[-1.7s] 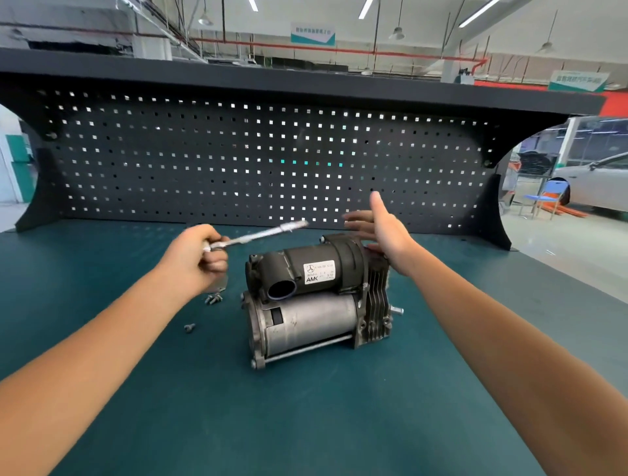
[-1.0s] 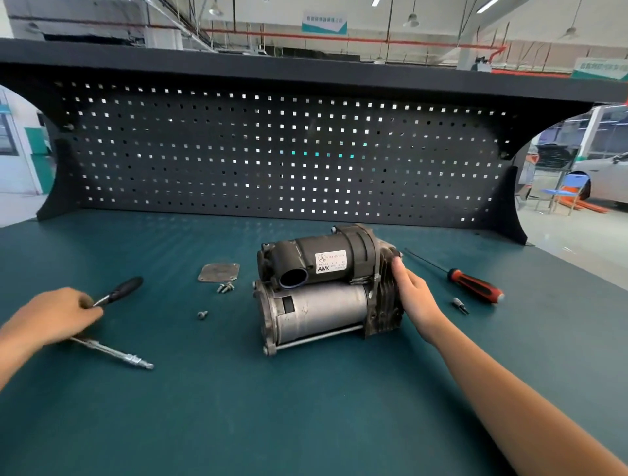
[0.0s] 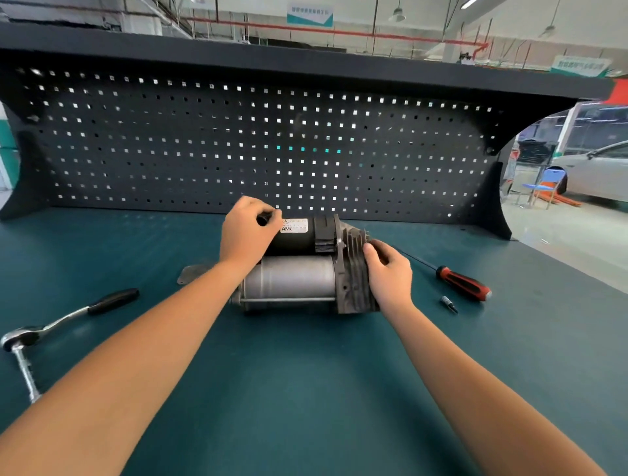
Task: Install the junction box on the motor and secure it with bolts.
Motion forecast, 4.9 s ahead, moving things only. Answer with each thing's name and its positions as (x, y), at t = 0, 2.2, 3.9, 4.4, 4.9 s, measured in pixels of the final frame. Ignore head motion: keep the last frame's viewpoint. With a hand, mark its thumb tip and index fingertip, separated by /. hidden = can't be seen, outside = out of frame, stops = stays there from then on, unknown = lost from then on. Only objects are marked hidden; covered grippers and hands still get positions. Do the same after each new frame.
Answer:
silver and black compressor motor: (306, 269) hidden (313, 299) stops

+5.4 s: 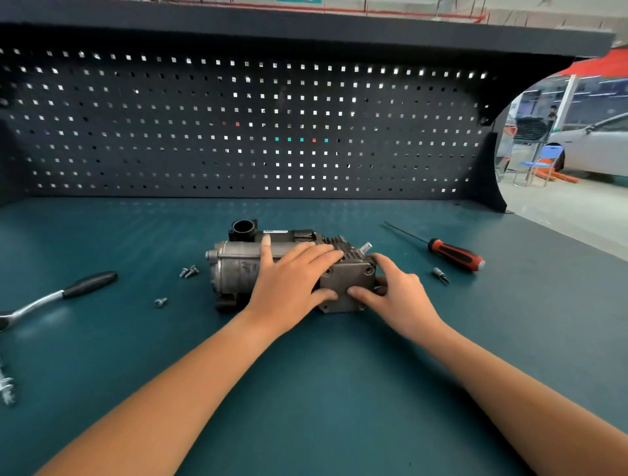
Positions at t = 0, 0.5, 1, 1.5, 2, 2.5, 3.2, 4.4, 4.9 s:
square metal cover plate: (344, 286) (339, 290) (338, 291) (336, 292) (337, 291) (335, 292) (336, 301) (341, 293) (337, 294)
small silver bolt: (161, 302) (161, 302) (161, 302) (161, 302) (161, 302) (214, 301) (311, 300) (323, 275) (324, 271)
left hand: (339, 289)/(341, 243) (330, 293)/(331, 246) (168, 280)/(170, 277) (189, 308)/(198, 297) (166, 283)/(164, 267) (175, 309)/(162, 307) (312, 305)/(314, 299) (329, 275)/(319, 275) (327, 273)/(312, 260)
right hand: (344, 288)/(364, 253) (341, 291)/(360, 239) (343, 293)/(344, 249) (343, 288)/(343, 248) (343, 295)/(343, 251) (351, 303)/(344, 263) (338, 292)/(334, 283) (346, 281)/(347, 264) (346, 275)/(358, 238)

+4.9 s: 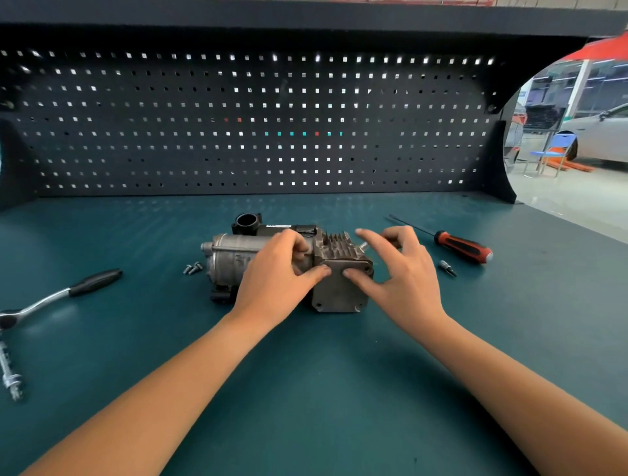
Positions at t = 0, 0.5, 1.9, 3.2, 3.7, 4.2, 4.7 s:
silver and black compressor motor: (299, 257) (299, 257) (262, 267) (266, 262) stops
square metal cover plate: (339, 289) (343, 283) (330, 296) (323, 297) (320, 295) (328, 294) (326, 295)
small silver bolt: (327, 266) (328, 262) (309, 277) stops
left hand: (330, 267)/(314, 254) (328, 265)/(331, 252) (197, 265)/(198, 251) (315, 268)/(318, 261) (316, 271)/(314, 263) (235, 234)/(236, 208) (181, 270)/(193, 260)
right hand: (349, 269)/(360, 232) (342, 293)/(353, 238) (339, 310)/(343, 262) (327, 287)/(355, 260) (317, 287)/(327, 264) (331, 300)/(340, 258) (339, 297)/(355, 261)

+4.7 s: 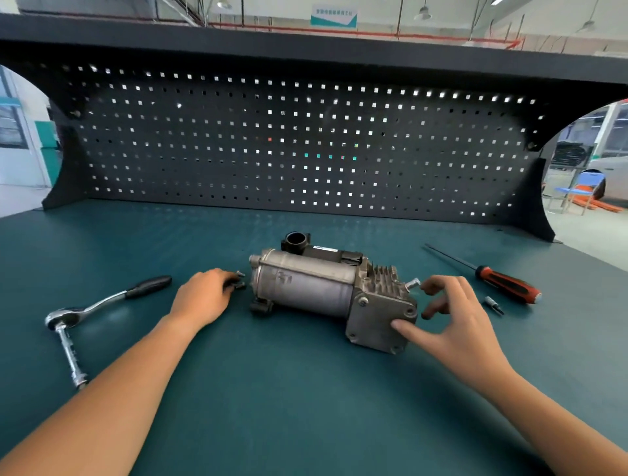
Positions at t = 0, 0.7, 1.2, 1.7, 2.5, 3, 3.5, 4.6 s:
square metal cover plate: (381, 323) (387, 325) (387, 329) stops
small silver bolt: (238, 285) (418, 329) (414, 315) (413, 314) (415, 315) (411, 315) stops
left hand: (227, 282)/(237, 273) (409, 336)/(403, 328) (411, 320)/(406, 316) (406, 316)/(402, 317) (410, 311)/(410, 312) (407, 313)/(406, 312) (406, 308)/(412, 313) (398, 316)/(401, 297)
right hand: (392, 325)/(416, 292) (404, 326)/(408, 297) (399, 319)/(410, 323) (402, 315)/(416, 322) (400, 313)/(413, 329) (392, 318)/(407, 322) (395, 319)/(410, 332) (403, 319)/(415, 306)

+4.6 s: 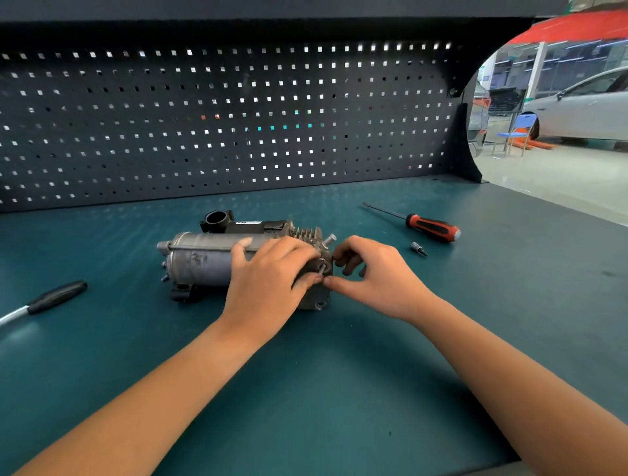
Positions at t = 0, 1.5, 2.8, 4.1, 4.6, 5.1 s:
ratchet wrench with extension bar: (10, 317) (10, 317) (10, 317) outside outside (45, 251)
square metal cover plate: (311, 292) (311, 294) (298, 282) stops
left hand: (316, 275)/(316, 257) (322, 267)/(317, 257) (170, 223)/(170, 211) (18, 355)/outside outside (19, 280)/(26, 262)
right hand: (321, 278)/(333, 262) (323, 281)/(329, 277) (319, 267)/(319, 239) (336, 248)/(347, 235) (355, 233)/(358, 225) (332, 233)/(333, 227)

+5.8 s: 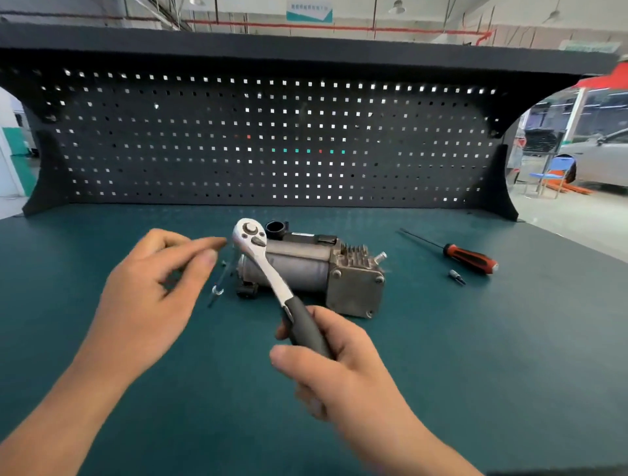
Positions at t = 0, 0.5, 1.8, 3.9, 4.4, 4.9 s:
ratchet wrench with extension bar: (270, 273) (347, 323) (362, 373) (366, 360) (463, 299) (373, 343)
left hand: (230, 253)/(238, 240) (305, 358)/(352, 290) (328, 331)/(315, 350) (387, 341)/(335, 299) (441, 326)/(419, 266) (313, 280)/(353, 289)
right hand: (260, 356)/(276, 345) (374, 285)/(322, 306) (374, 296)/(368, 299) (373, 282)/(369, 304) unknown

